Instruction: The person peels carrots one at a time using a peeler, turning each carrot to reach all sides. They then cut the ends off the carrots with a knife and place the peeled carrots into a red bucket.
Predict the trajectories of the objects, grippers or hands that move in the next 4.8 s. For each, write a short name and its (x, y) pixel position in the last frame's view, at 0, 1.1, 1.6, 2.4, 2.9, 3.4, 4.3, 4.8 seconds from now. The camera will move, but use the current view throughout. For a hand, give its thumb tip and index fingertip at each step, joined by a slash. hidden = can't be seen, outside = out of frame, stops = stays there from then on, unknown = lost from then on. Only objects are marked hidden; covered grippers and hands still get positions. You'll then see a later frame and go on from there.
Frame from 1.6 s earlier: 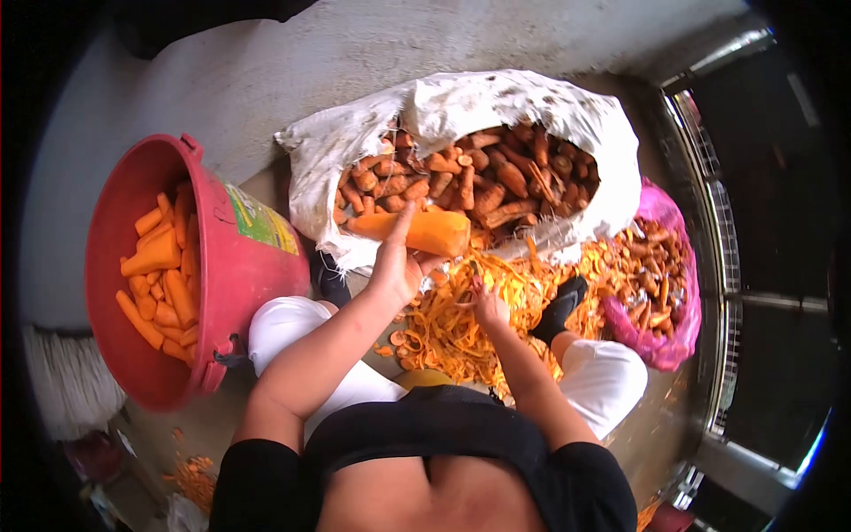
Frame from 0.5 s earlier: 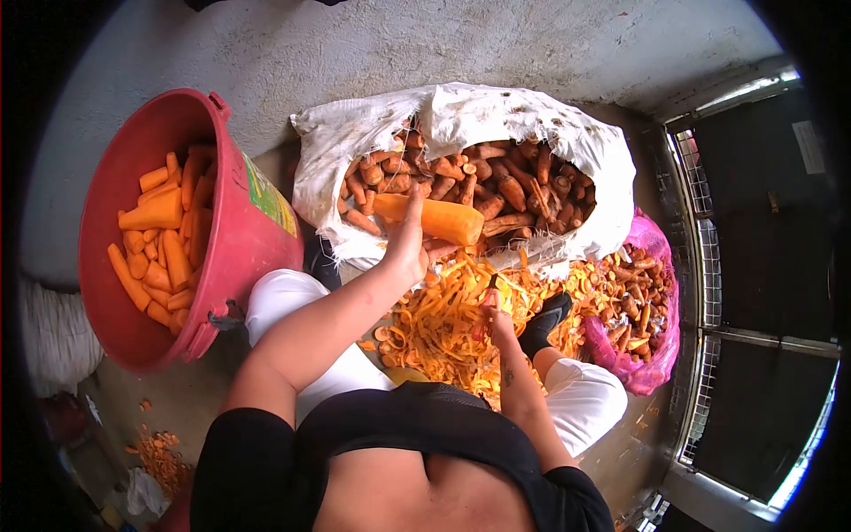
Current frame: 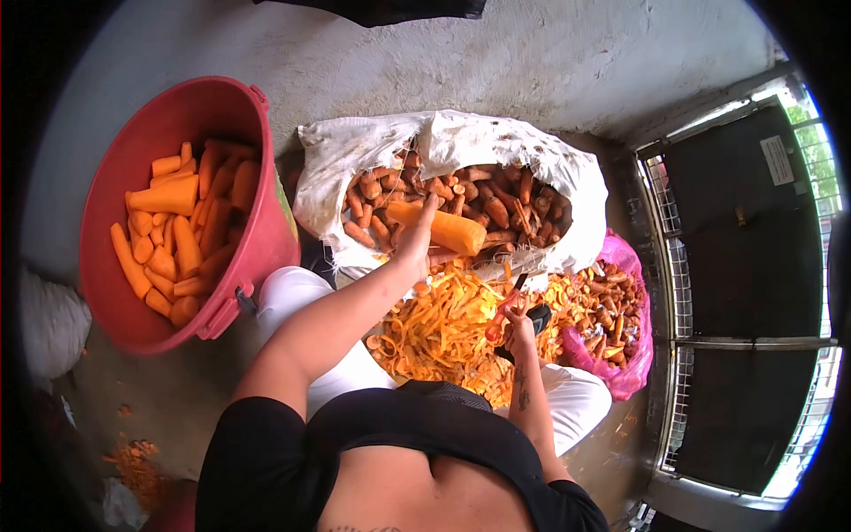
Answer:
large peeled carrot: (439, 226) (461, 250) (480, 289) (464, 262) (468, 256) (465, 252) (460, 257) (462, 264)
red-handled knife: (508, 303) (525, 297) (538, 272) (508, 287) (493, 287) (489, 277) stops
white loop-handled peeler: (513, 311) (541, 288) (556, 277) (513, 296) (505, 301) (503, 294) (496, 298) (498, 304)
left hand: (433, 194)/(442, 218) (451, 269)/(473, 232) (448, 310)/(496, 265) (462, 282)/(468, 243) (468, 272)/(464, 235) (457, 262)/(457, 236) (459, 268)/(457, 238) (461, 272)/(459, 244)
right hand: (508, 306)/(506, 305) (524, 281)/(510, 285) (539, 277)/(514, 268) (505, 299)/(500, 297) (492, 299)/(491, 290) (485, 299)/(488, 294) (481, 307)/(484, 307) (485, 310)/(491, 306)

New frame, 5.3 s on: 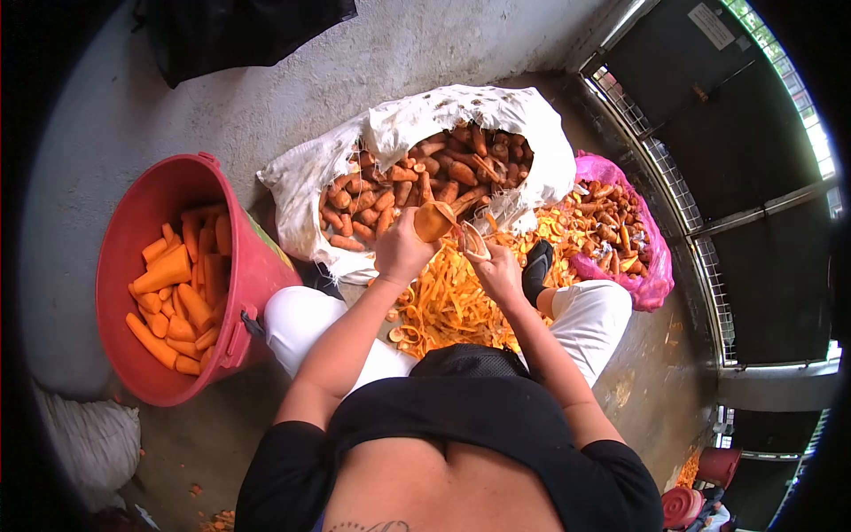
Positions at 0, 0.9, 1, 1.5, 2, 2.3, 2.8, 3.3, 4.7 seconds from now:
large peeled carrot: (428, 223) (426, 239) (424, 241) (428, 251) (445, 245) (440, 244) (436, 230) (433, 229) (440, 242)
red-handled knife: (455, 227) (458, 235) (459, 236) (465, 247) (514, 235) (496, 245) (481, 229) (471, 237) (509, 235)
white loop-handled peeler: (475, 242) (481, 249) (481, 251) (486, 262) (523, 250) (511, 258) (495, 242) (486, 254) (511, 249)
left hand: (435, 235)/(420, 209) (443, 256)/(442, 235) (443, 259)/(445, 242) (448, 269)/(451, 252) (454, 271)/(457, 233) (446, 260)/(439, 226) (451, 254)/(433, 221) (444, 248)/(429, 219) (453, 264)/(451, 226)
right hand: (464, 250)/(470, 250) (468, 257)/(481, 255) (470, 259)/(480, 256) (474, 270)/(480, 257) (515, 243)/(508, 256) (497, 254)/(491, 240) (482, 238)/(470, 246) (475, 253)/(472, 251) (504, 248)/(506, 256)

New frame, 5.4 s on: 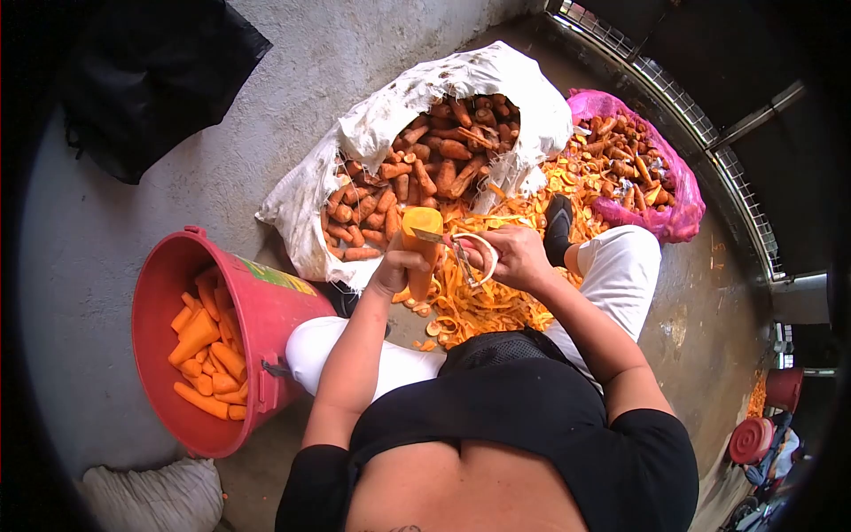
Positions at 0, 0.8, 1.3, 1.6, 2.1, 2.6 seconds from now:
large peeled carrot: (422, 247) (413, 248) (448, 241) (468, 243) (457, 277) (429, 208)
red-handled knife: (445, 241) (514, 210) (510, 235) (507, 234) (502, 231) (512, 237)
white loop-handled peeler: (475, 258) (512, 218) (508, 239) (505, 233) (501, 223) (512, 222)
left hand: (420, 266)/(443, 239) (386, 206)/(434, 227) (471, 255)/(442, 225) (524, 269)/(530, 255) (473, 253)/(470, 208) (449, 222)/(422, 191)
right hand: (469, 257)/(473, 244) (506, 216)/(501, 213) (509, 240)/(521, 252) (515, 239)/(525, 245) (493, 228)/(505, 234) (511, 230)/(517, 229)

